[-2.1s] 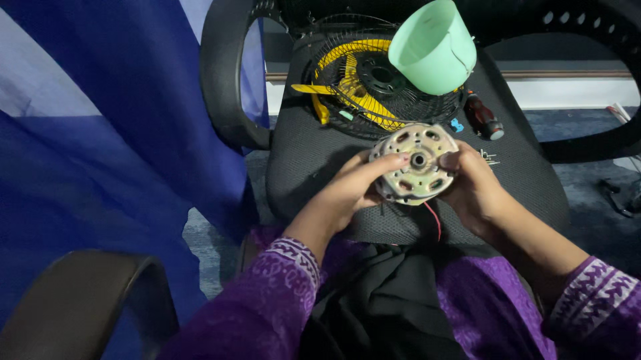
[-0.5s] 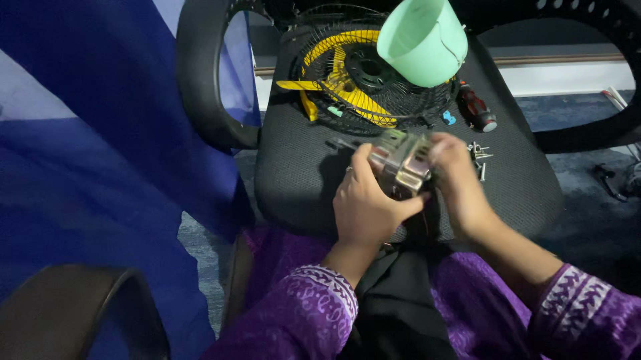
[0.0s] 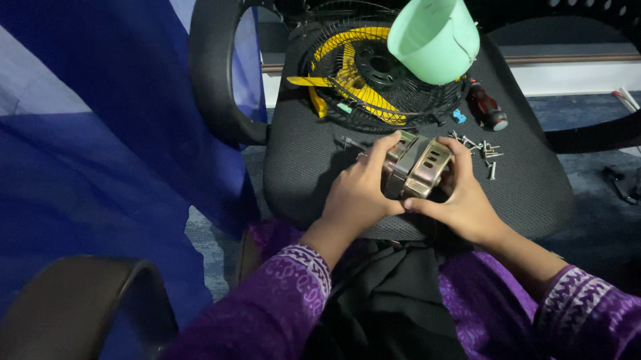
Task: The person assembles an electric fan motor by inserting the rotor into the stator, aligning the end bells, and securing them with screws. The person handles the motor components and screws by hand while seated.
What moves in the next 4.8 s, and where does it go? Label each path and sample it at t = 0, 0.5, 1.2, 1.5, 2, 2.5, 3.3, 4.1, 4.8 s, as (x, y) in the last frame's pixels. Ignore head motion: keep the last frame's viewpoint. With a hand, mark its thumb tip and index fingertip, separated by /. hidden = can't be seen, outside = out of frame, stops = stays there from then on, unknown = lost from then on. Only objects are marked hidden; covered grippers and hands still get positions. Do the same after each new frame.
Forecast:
metal fan motor: (415, 166) (405, 167) (408, 166) (416, 161) (422, 160) (422, 161) (421, 158) (451, 156) (415, 164)
left hand: (410, 205)/(395, 132) (398, 204)/(380, 139) (414, 195)/(379, 140) (412, 199)/(390, 136) (404, 204)/(411, 130) (413, 209)/(408, 133) (415, 212)/(404, 132) (386, 135)/(384, 134) (424, 206)/(390, 133)
right hand: (410, 207)/(438, 139) (406, 206)/(426, 134) (407, 198)/(424, 131) (423, 191)/(426, 127) (428, 202)/(435, 133) (430, 198)/(424, 133) (410, 185)/(438, 135) (487, 151)/(454, 145) (451, 172)/(434, 167)

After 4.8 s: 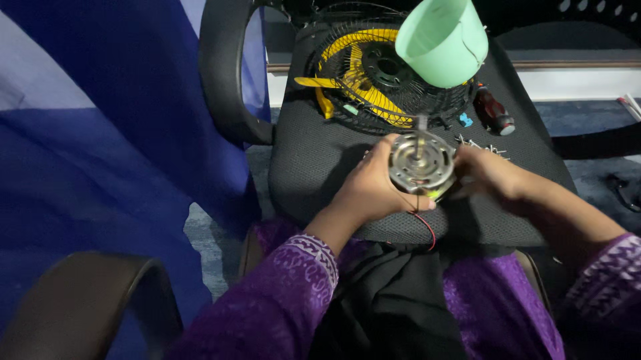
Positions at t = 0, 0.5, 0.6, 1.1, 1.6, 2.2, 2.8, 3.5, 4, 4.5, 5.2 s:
silver screw: (496, 170) (496, 170) (496, 170) (496, 170) (496, 170) (496, 170) (496, 170) (492, 169) (490, 169) (503, 160) (450, 169)
left hand: (432, 207)/(397, 134) (418, 210)/(407, 125) (414, 206)/(399, 128) (398, 191)/(403, 138) (421, 210)/(401, 128) (422, 206)/(398, 133) (419, 208)/(398, 135) (413, 207)/(392, 125) (421, 188)/(390, 125) (422, 190)/(392, 141) (423, 187)/(396, 143)
right hand: (457, 174)/(440, 169) (464, 167)/(443, 174) (464, 169)/(442, 174) (459, 176)/(446, 181) (459, 187)/(436, 165) (450, 202)/(434, 165) (451, 200)/(434, 164) (457, 172)/(444, 159) (484, 180)/(500, 173) (498, 160)/(508, 151) (458, 174)/(465, 156)

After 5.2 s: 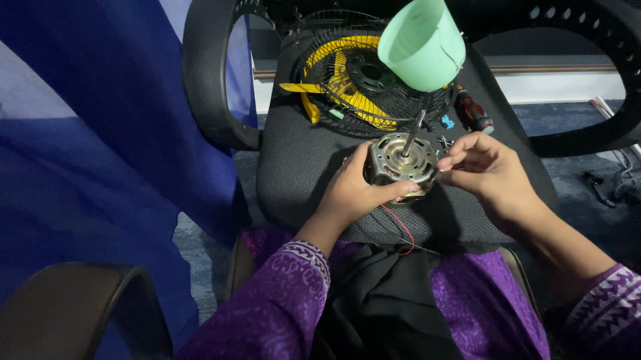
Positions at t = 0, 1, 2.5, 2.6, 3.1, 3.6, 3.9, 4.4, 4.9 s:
metal fan motor: (403, 165) (405, 165) (416, 165) (416, 165) (409, 165) (408, 164) (403, 160) (402, 154) (397, 155)
silver screw: (439, 171) (433, 184) hidden hidden hidden hidden hidden hidden hidden
left hand: (413, 189)/(385, 146) (414, 188)/(384, 145) (435, 195)/(408, 126) (431, 201)/(407, 130) (401, 206)/(406, 137) (413, 198)/(400, 141) (385, 199)/(393, 139) (420, 179)/(379, 131) (395, 181)/(382, 127)
right hand: (446, 175)/(453, 157) (444, 181)/(434, 164) (443, 178)/(430, 167) (444, 175)/(435, 164) (445, 176)/(438, 164) (439, 171)/(428, 167) (439, 175)/(427, 172) (433, 173)/(422, 171) (437, 177)/(424, 182)

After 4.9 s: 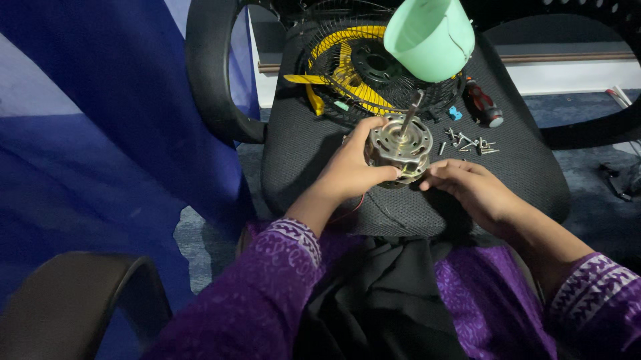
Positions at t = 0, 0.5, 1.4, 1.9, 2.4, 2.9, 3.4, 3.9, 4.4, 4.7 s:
silver screw: (442, 148) (442, 148) (434, 146) (431, 144) (425, 160) (421, 169) (430, 165) stops
left hand: (398, 174)/(384, 120) (417, 180)/(379, 122) (416, 183)/(379, 122) stops
right hand: (440, 171)/(428, 175) (462, 157)/(461, 141) (439, 158)/(450, 154) (446, 152)/(443, 154) (436, 168)/(437, 154) (427, 172)/(430, 166) (424, 177)/(429, 171) stops

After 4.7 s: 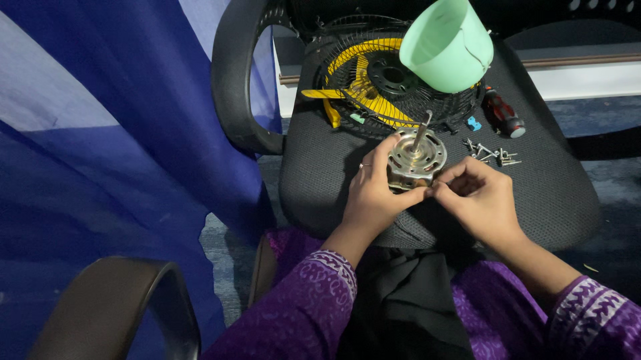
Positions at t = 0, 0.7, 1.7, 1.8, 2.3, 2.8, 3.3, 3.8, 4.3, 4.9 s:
left hand: (426, 193)/(394, 135) (428, 193)/(393, 135) (430, 196)/(395, 135) (430, 195)/(395, 135) (425, 195)/(399, 131) (434, 179)/(401, 132) (405, 188)/(411, 141) (398, 167)/(415, 140) (436, 184)/(404, 129) (433, 184)/(403, 132)
right hand: (439, 186)/(443, 185) (440, 185)/(444, 183) (443, 181)/(441, 185) (444, 182)/(440, 185) (454, 170)/(447, 169) (455, 172)/(439, 166) (453, 170)/(440, 174) (454, 173)/(441, 178) (453, 176)/(441, 176) (498, 148)/(500, 145)

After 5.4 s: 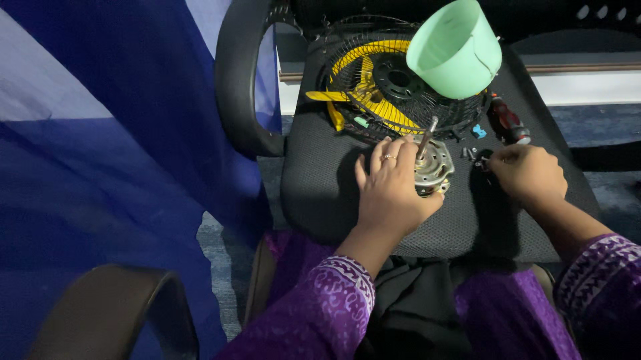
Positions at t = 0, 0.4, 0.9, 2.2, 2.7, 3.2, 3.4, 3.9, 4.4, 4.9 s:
silver screw: (485, 162) (483, 146) (468, 164) (453, 180) (455, 180) (452, 185) (448, 184) hidden hidden hidden
left hand: (439, 194)/(411, 139) (440, 196)/(412, 141) (439, 197)/(412, 143) (437, 197)/(411, 141) (438, 196)/(411, 142) (441, 194)/(411, 140) (444, 196)/(412, 136) (442, 192)/(421, 137) (443, 185)/(421, 141) (432, 192)/(429, 140)
right hand: (491, 163)/(499, 157) (490, 153)/(489, 152) (472, 170)/(465, 157) (452, 184)/(457, 176) (457, 183)/(458, 176) (458, 187)/(459, 182) (459, 184)/(458, 179) (454, 191)/(446, 196) (460, 195)/(450, 190) (460, 195)/(448, 166)

